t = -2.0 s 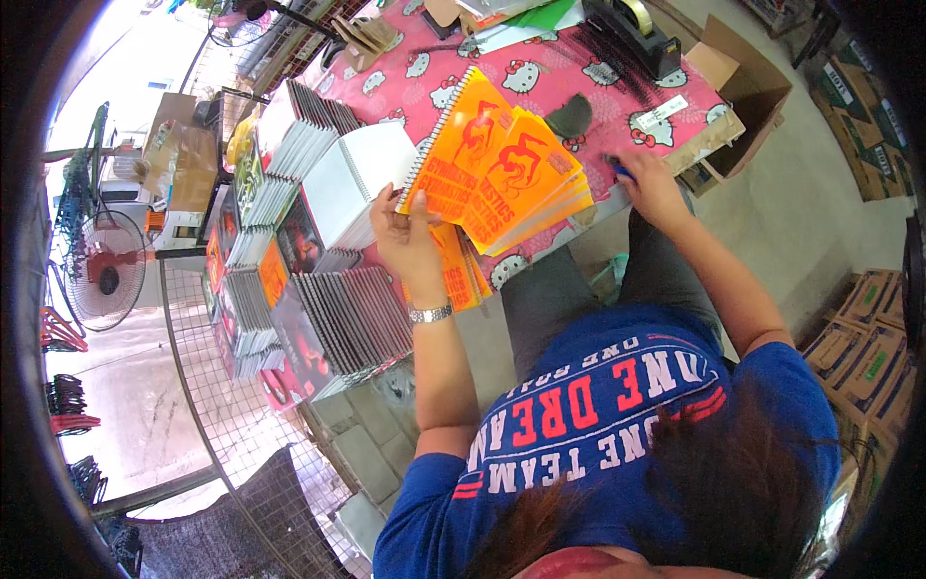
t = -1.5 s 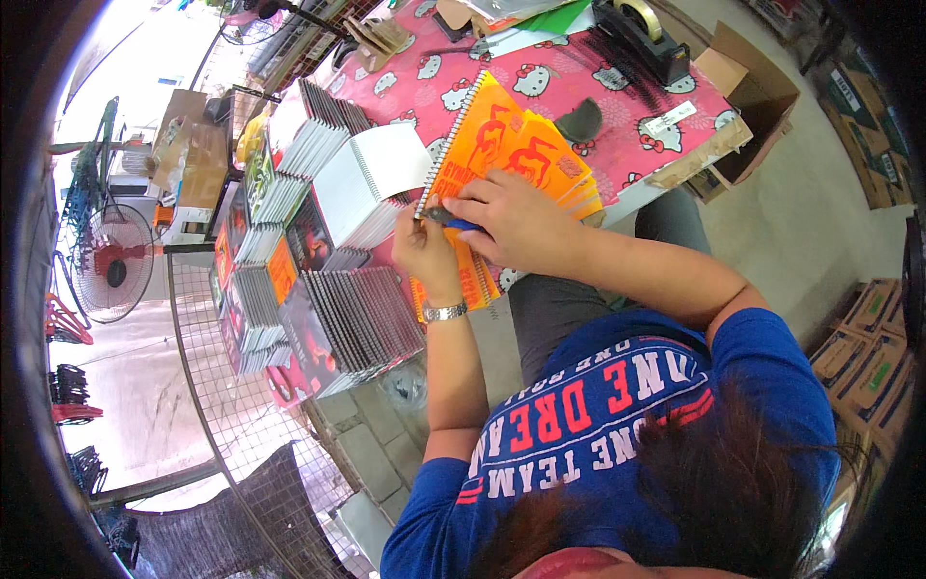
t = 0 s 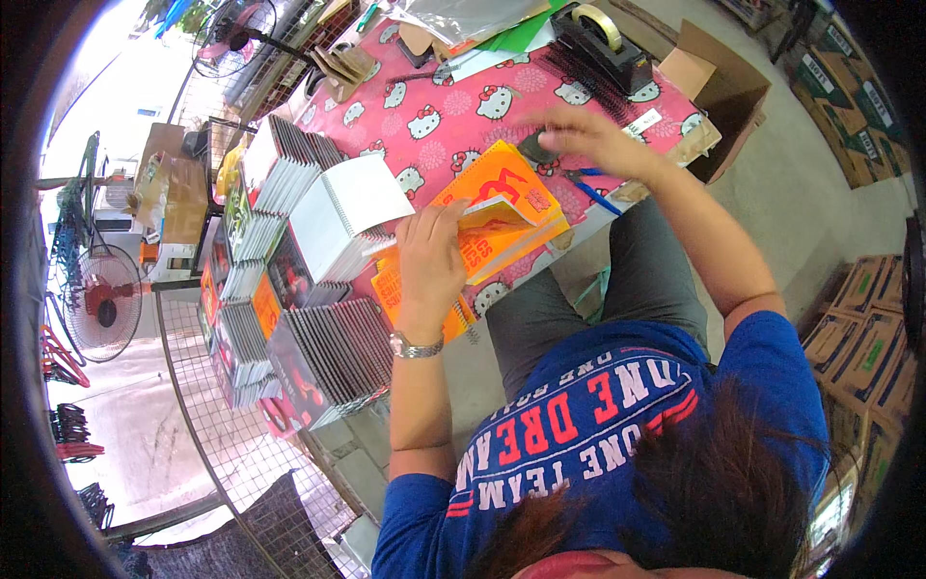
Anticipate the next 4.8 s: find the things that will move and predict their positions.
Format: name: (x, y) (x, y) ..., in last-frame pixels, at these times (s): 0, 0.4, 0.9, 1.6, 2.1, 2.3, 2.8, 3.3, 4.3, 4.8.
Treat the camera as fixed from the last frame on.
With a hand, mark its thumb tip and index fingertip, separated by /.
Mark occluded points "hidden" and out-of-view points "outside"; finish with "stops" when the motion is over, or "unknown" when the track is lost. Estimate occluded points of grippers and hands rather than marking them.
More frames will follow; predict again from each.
dark green rubber pad: (537, 148) (537, 148) (537, 148) (535, 145) (514, 206) (503, 214) (498, 183) (481, 182) (447, 199) (447, 193)
orange gymnastics notebook: (466, 224) (465, 220) (463, 221) (459, 237) (465, 241) (464, 246) (452, 228) (452, 232) (449, 239) (468, 238)
black spiral binding coil: (528, 135) (573, 159) (572, 178) (567, 216) (595, 226) (579, 215) (560, 183) (535, 200) (491, 213) (507, 215)
left hand: (453, 231)/(463, 210) (474, 214)/(467, 202) (483, 217)/(471, 204) (498, 233)/(483, 218) (497, 236)/(464, 225) (498, 243)/(466, 231) (491, 215)/(452, 207) (484, 224)/(452, 214) (459, 230)/(423, 225) (452, 231)/(424, 223)
right hand: (546, 141)/(526, 133) (537, 194)/(514, 184) (529, 209)/(503, 195) (540, 161)/(536, 136) (532, 219)/(506, 202) (522, 223)/(493, 217) (499, 188)/(484, 189) (496, 176)/(461, 193) (463, 210)/(459, 204) (474, 190)/(442, 196)

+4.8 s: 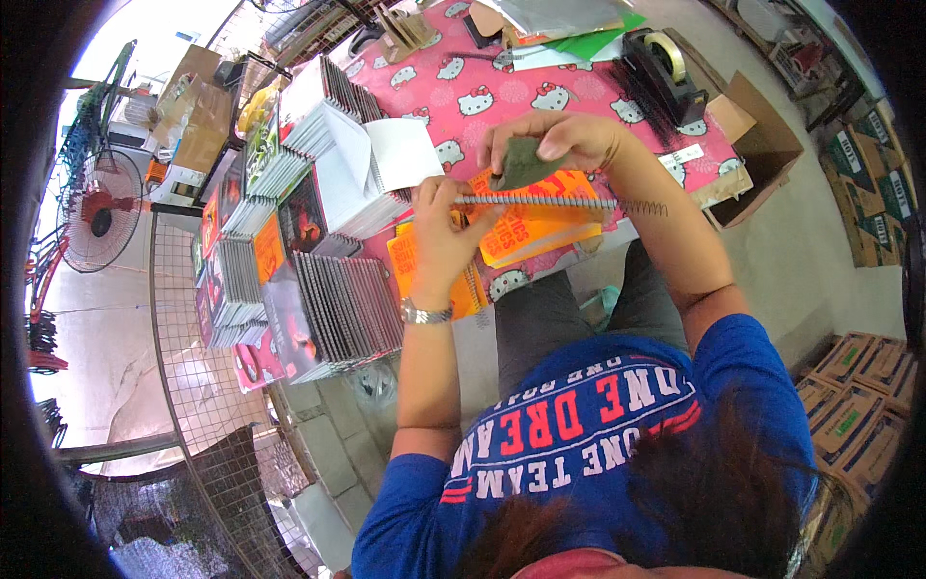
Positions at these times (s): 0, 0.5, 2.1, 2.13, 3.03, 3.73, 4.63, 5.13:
dark green rubber pad: (522, 162) (576, 114) (613, 139) stops
orange gymnastics notebook: (514, 216) (525, 210) (424, 265) (426, 262) (436, 258) stops
orange gymnastics notebook: hidden hidden (525, 199) (525, 199) (533, 194) (503, 201) (503, 192) (498, 179)
black spiral binding coil: (557, 203) (520, 173) (457, 258) (458, 256) hidden hidden hidden hidden
black spiral binding coil: hidden hidden hidden hidden (639, 94) (627, 161) (617, 176) (593, 166)
left hand: (491, 208)/(466, 193) (470, 198)/(456, 189) (399, 306)/(385, 297) (405, 308)/(390, 300) (510, 154)/(509, 150) (484, 190)/(490, 177) (533, 190)/(507, 180) (543, 170)/(543, 148)
right hand: (543, 167)/(506, 167) (564, 127)/(578, 105) (618, 212)/(618, 184) (617, 208)/(617, 182) (644, 68)/(638, 59) (586, 167)/(574, 150) (571, 195)/(560, 169) (575, 157)/(563, 131)

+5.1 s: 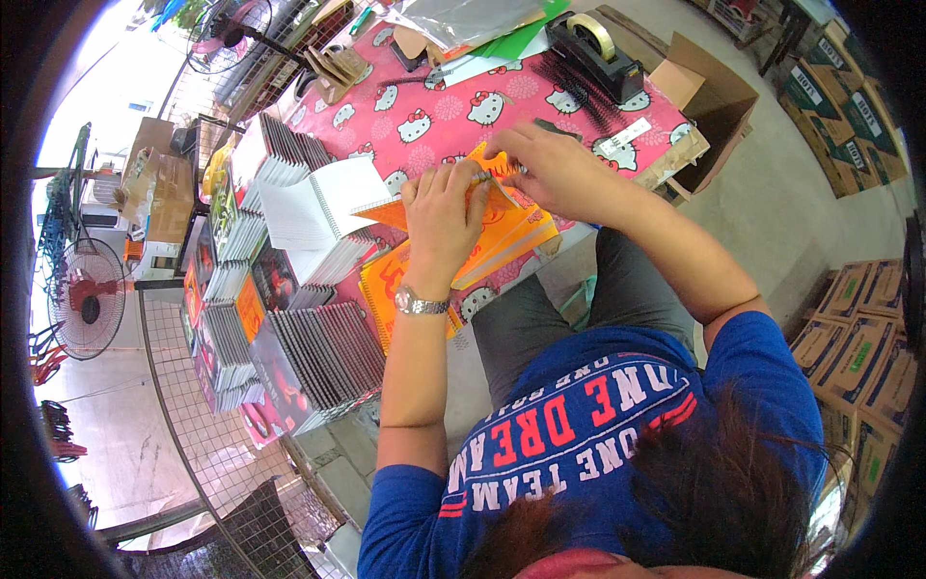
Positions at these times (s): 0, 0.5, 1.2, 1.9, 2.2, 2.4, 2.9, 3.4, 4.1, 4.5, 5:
blue-handled pliers: (570, 206) (570, 206) (570, 206) (570, 206) (570, 206) (570, 206) (570, 206) (570, 206) (570, 206) (570, 206) (488, 231)
dark green rubber pad: (556, 130) (535, 139) (508, 197) (492, 202) (482, 199) (475, 196) (441, 196) (441, 192) (444, 189) (537, 147) (546, 136)
orange gymnastics notebook: (437, 206) (449, 222) (462, 241) (456, 236) (456, 238) (459, 234) (449, 237) (458, 233) (474, 228) (446, 199) (439, 196)
black spiral binding coil: (528, 171) (537, 194) (534, 237) (526, 236) (521, 233) (523, 219) (505, 226) (506, 221) (506, 214) (428, 173) (424, 158)
left hand: (480, 186)/(475, 165) (457, 209)/(439, 203) (471, 236)/(447, 221) (467, 236)/(444, 218) (473, 238)/(443, 223) (470, 234)/(436, 218) (448, 234)/(419, 222) (462, 227)/(429, 215) (443, 224)/(423, 214) (409, 224)/(399, 221) (408, 219)/(401, 216)
right hand: (507, 167)/(491, 143) (528, 151)/(540, 127) (506, 222)/(475, 216) (492, 223)/(465, 221) (484, 227)/(464, 225) (471, 215)/(460, 217) (433, 214)/(427, 217) (452, 206)/(442, 205) (459, 186)/(433, 199) (544, 162)/(536, 130) (513, 234)/(497, 192)

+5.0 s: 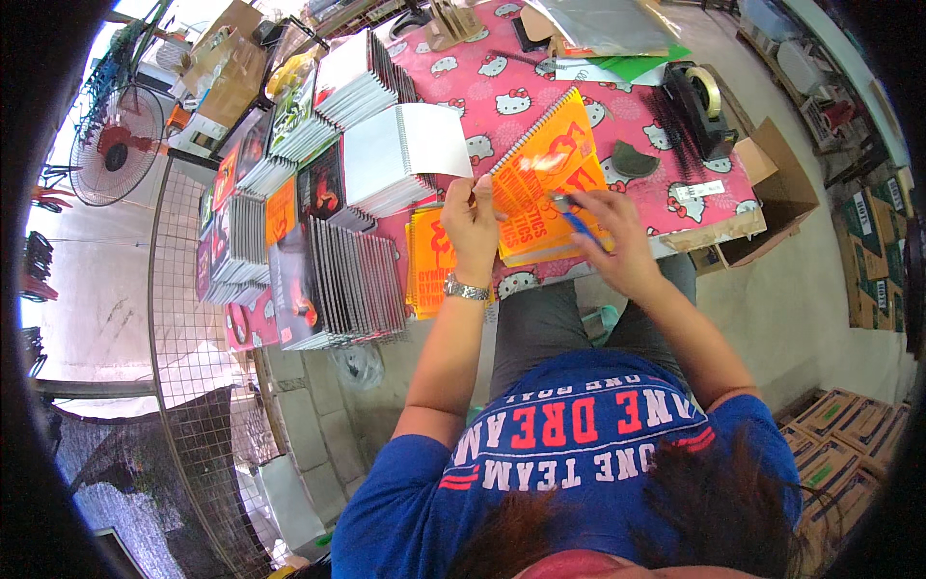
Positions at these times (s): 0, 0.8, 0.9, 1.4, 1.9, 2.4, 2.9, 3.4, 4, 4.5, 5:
blue-handled pliers: (577, 220) (522, 208) (527, 215) (650, 212) (708, 211) stops
orange gymnastics notebook: (543, 171) (554, 167) (556, 166) (413, 256) (461, 258) stops
orange gymnastics notebook: hidden hidden hidden (552, 195) (557, 200) (552, 185) (542, 213) (531, 232) stops
black spiral binding coil: (530, 133) (536, 140) (538, 139) (436, 255) hidden hidden hidden hidden hidden hidden hidden
black spiral binding coil: hidden hidden hidden hidden (665, 116) (644, 142) (636, 212) (640, 220) (633, 229) stops
left hand: (493, 181)/(485, 176) (486, 194)/(486, 180) (487, 194)/(486, 182) (408, 202)/(404, 194) (538, 162)/(538, 148) (529, 163)/(536, 146) (541, 213)/(543, 197) (562, 235)/(551, 218) (565, 237)/(554, 222) (571, 245)/(562, 227) (567, 236)/(558, 222)
right hand: (584, 234)/(587, 190) (524, 233)/(524, 190) (523, 237)/(521, 199) (635, 224)/(640, 195) (668, 133)/(671, 130) (665, 146)/(660, 141) (619, 220)/(609, 203) (610, 224)/(594, 199) (604, 232)/(587, 218) (602, 240)/(580, 223) (605, 228)/(591, 211)

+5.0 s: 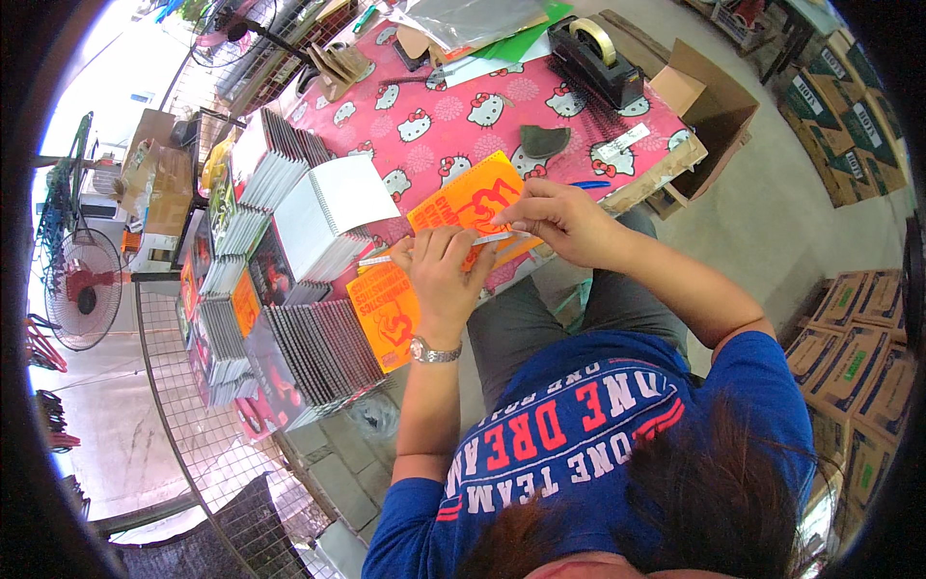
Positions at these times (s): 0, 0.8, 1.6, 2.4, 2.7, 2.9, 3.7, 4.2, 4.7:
dark green rubber pad: (544, 142) (544, 142) (544, 142) (503, 192) (498, 212) (500, 188) (497, 195) (458, 211) (433, 202)
black spiral binding coil: (550, 220) (550, 217) (534, 214) (559, 234) (572, 231) (556, 221) (543, 236) (530, 225) (505, 223)
left hand: (490, 247)/(475, 238) (490, 240)/(474, 234) (492, 222)/(481, 205) (486, 233)/(452, 223) (493, 240)/(455, 229) (476, 237)/(435, 237) (481, 241)/(447, 229) (486, 237)/(445, 223) (444, 238)/(412, 230)
right hand: (521, 226)/(500, 215) (517, 225)/(500, 217) (514, 207)/(487, 177) (507, 182)/(472, 174) (520, 206)/(480, 212) (511, 188)/(472, 191) (492, 209)/(468, 211) (470, 212)/(448, 217) (445, 217)/(422, 211)

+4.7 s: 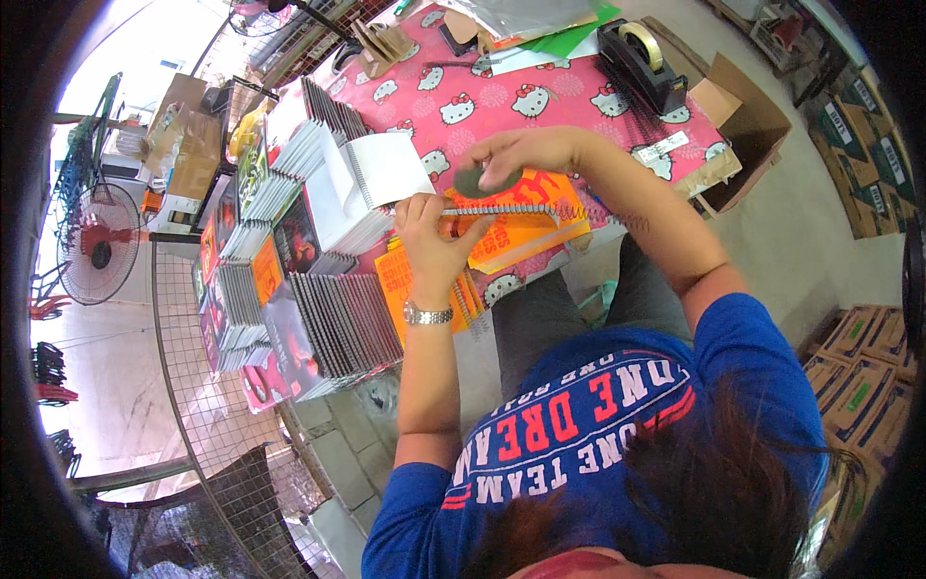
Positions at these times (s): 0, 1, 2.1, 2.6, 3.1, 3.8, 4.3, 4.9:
blue-handled pliers: (610, 204) (610, 204) (610, 204) (610, 204) (610, 204) (610, 204) (608, 197) (619, 186)
dark green rubber pad: (479, 179) (524, 168) (519, 173) (500, 198) (484, 175) (502, 138) (569, 139) (569, 139)
orange gymnastics notebook: (483, 226) (503, 230) (505, 226) (509, 223) (512, 225) (512, 217) (479, 177) (494, 188)
black spiral binding coil: (547, 210) (547, 202) (548, 203) (550, 201) (551, 211) (523, 196) (451, 162) (469, 174)
left hand: (484, 218)/(453, 207) (463, 224)/(444, 217) (460, 225)/(446, 217) (467, 222)/(454, 210) (469, 221)/(458, 206) (463, 210)/(438, 200) (439, 209)/(432, 212) (431, 224)/(435, 229)
right hand: (491, 196)/(465, 188) (519, 186)/(511, 157) (516, 197)/(505, 174) (472, 200)/(468, 213) (482, 188)/(489, 192) (506, 156)/(501, 138) (608, 197)/(610, 164) (466, 185)/(451, 166)

